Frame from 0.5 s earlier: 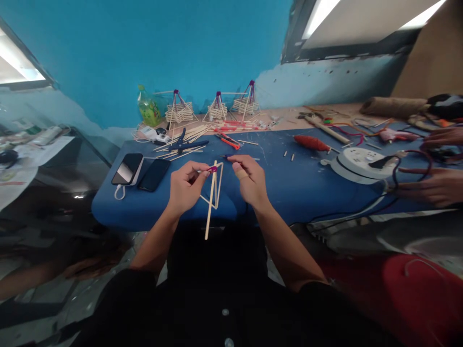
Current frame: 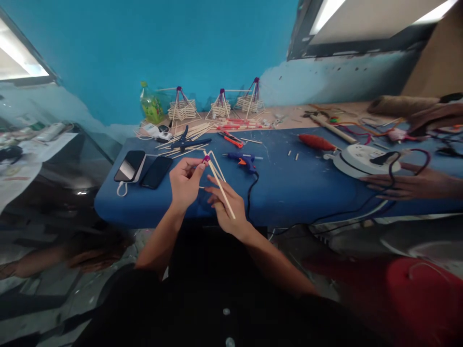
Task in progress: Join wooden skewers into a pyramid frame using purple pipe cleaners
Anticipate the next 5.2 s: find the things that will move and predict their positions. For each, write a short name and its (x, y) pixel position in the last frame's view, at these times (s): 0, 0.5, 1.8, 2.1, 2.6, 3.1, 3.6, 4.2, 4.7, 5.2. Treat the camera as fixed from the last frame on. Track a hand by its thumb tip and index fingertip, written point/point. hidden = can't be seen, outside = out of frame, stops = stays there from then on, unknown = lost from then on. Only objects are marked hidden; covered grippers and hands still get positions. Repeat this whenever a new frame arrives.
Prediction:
wooden skewer pyramid frame with purple tie: (214, 178) (214, 178) (217, 181) (220, 180) (221, 190) (220, 197) (212, 175) (199, 169) (207, 182) (203, 184)
left hand: (207, 162)/(203, 163) (206, 164)/(203, 166) (204, 168)/(203, 170) (213, 172)/(209, 174) (213, 178)/(210, 180) (214, 184)/(211, 184) (207, 166)/(204, 166) (196, 164)/(195, 166) (209, 182)/(214, 183) (195, 173)/(195, 175)
right hand: (216, 200)/(203, 192) (216, 196)/(214, 199) (226, 184)/(223, 188) (218, 192)/(215, 193) (220, 191)/(223, 193) (218, 197)/(220, 189) (211, 140)/(209, 144) (208, 183)/(206, 187) (215, 152)/(215, 161) (207, 159)/(211, 165)

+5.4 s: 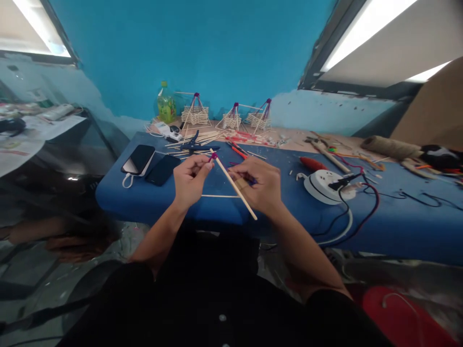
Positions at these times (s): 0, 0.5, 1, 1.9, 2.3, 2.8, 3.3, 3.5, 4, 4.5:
left hand: (213, 162)/(210, 163) (226, 168)/(224, 168) (228, 163)/(231, 167) (232, 153)/(225, 154) (235, 157)/(228, 159) (226, 172)/(220, 171) (228, 178)/(217, 181) (215, 175)/(218, 172) (226, 170)/(227, 171) (224, 169)/(226, 172)

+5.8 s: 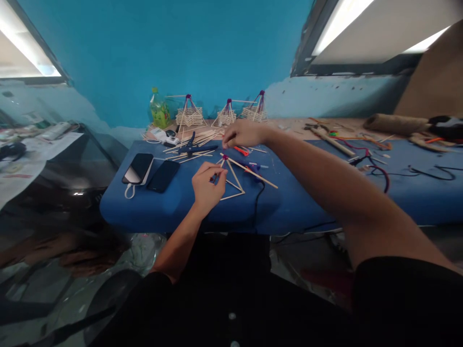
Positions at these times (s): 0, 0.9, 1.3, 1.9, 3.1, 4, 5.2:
wooden skewer pyramid frame with purple tie: (229, 178) (223, 181) (220, 181) (219, 179) (223, 172) (223, 163) (224, 161)
left hand: (226, 170)/(228, 174) (222, 160)/(221, 164) (216, 151)/(216, 155) (227, 160)/(217, 155) (228, 153)/(221, 146) (230, 140)/(224, 137) (226, 138)/(215, 123)
right hand: (227, 147)/(225, 149) (229, 176)/(224, 176) (226, 176)/(220, 175) (216, 174)/(214, 174) (227, 157)/(225, 154) (224, 133)/(226, 128) (222, 133)/(222, 133)

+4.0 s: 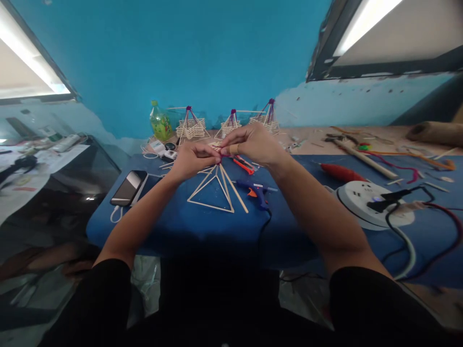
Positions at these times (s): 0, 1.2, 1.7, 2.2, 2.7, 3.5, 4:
left hand: (224, 163)/(218, 158) (220, 159)/(207, 142) (217, 160)/(211, 147) (216, 160)/(215, 146) (216, 161)/(225, 156) (217, 160)/(209, 149) (211, 154)/(197, 145)
right hand: (217, 154)/(221, 147) (215, 154)/(216, 152) (219, 159)/(220, 156) (217, 157)/(220, 152) (216, 157)/(219, 155) (222, 153)/(227, 150) (226, 165)/(229, 165)

